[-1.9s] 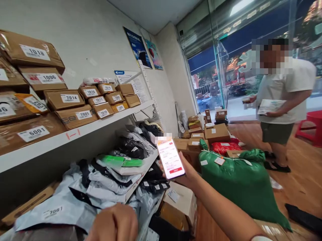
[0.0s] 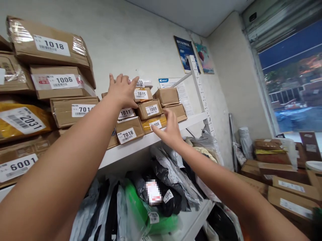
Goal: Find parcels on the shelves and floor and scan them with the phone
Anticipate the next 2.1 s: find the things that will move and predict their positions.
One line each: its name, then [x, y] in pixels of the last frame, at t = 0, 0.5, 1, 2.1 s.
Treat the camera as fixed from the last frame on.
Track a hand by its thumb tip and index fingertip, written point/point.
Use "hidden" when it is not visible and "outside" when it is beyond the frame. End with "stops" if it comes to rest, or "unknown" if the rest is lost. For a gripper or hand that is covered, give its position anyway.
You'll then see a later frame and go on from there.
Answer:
flat brown cardboard box labeled 1009: [150, 109] [148, 108] [180, 104] [188, 119]
left hand: [141, 107]/[139, 77] [147, 105]/[139, 77] [155, 105]/[145, 77] [137, 79]/[137, 74]
right hand: [153, 128]/[162, 112] [143, 109]/[161, 92] [206, 103]/[222, 86] [211, 124]/[225, 107]

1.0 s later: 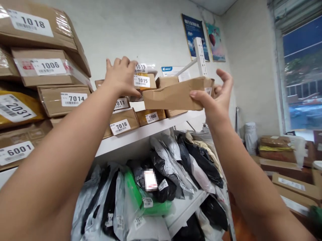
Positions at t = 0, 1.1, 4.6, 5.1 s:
smartphone: [150, 179] [150, 179] [140, 179] outside
flat brown cardboard box labeled 1009: [176, 95] [185, 112] outside outside
left hand: [147, 95]/[137, 62] [126, 64]/[127, 58] outside outside
right hand: [200, 94]/[223, 73] [204, 118]/[224, 99] [141, 190]/[148, 182] outside

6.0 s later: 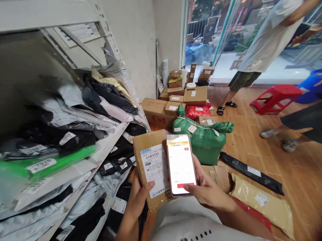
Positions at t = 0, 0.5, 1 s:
smartphone: [181, 165] [233, 166] [253, 172]
flat brown cardboard box labeled 1009: [153, 167] [192, 166] [203, 172]
left hand: [151, 178]/[145, 163] [199, 176]/[180, 160] [212, 184]/[189, 165]
right hand: [185, 187]/[184, 151] [248, 190]/[230, 151] [273, 200]/[247, 156]

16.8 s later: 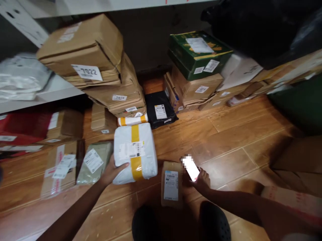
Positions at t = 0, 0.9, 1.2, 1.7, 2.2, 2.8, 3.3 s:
smartphone: [191, 168] [193, 165] [195, 163] [183, 161] stops
white padded parcel with yellow tape stripe: [135, 152] [159, 155] stops
left hand: [127, 162]/[120, 151] [167, 193]/[165, 175] [163, 180]/[167, 166] [161, 179]/[167, 165] [165, 182]/[167, 165] stops

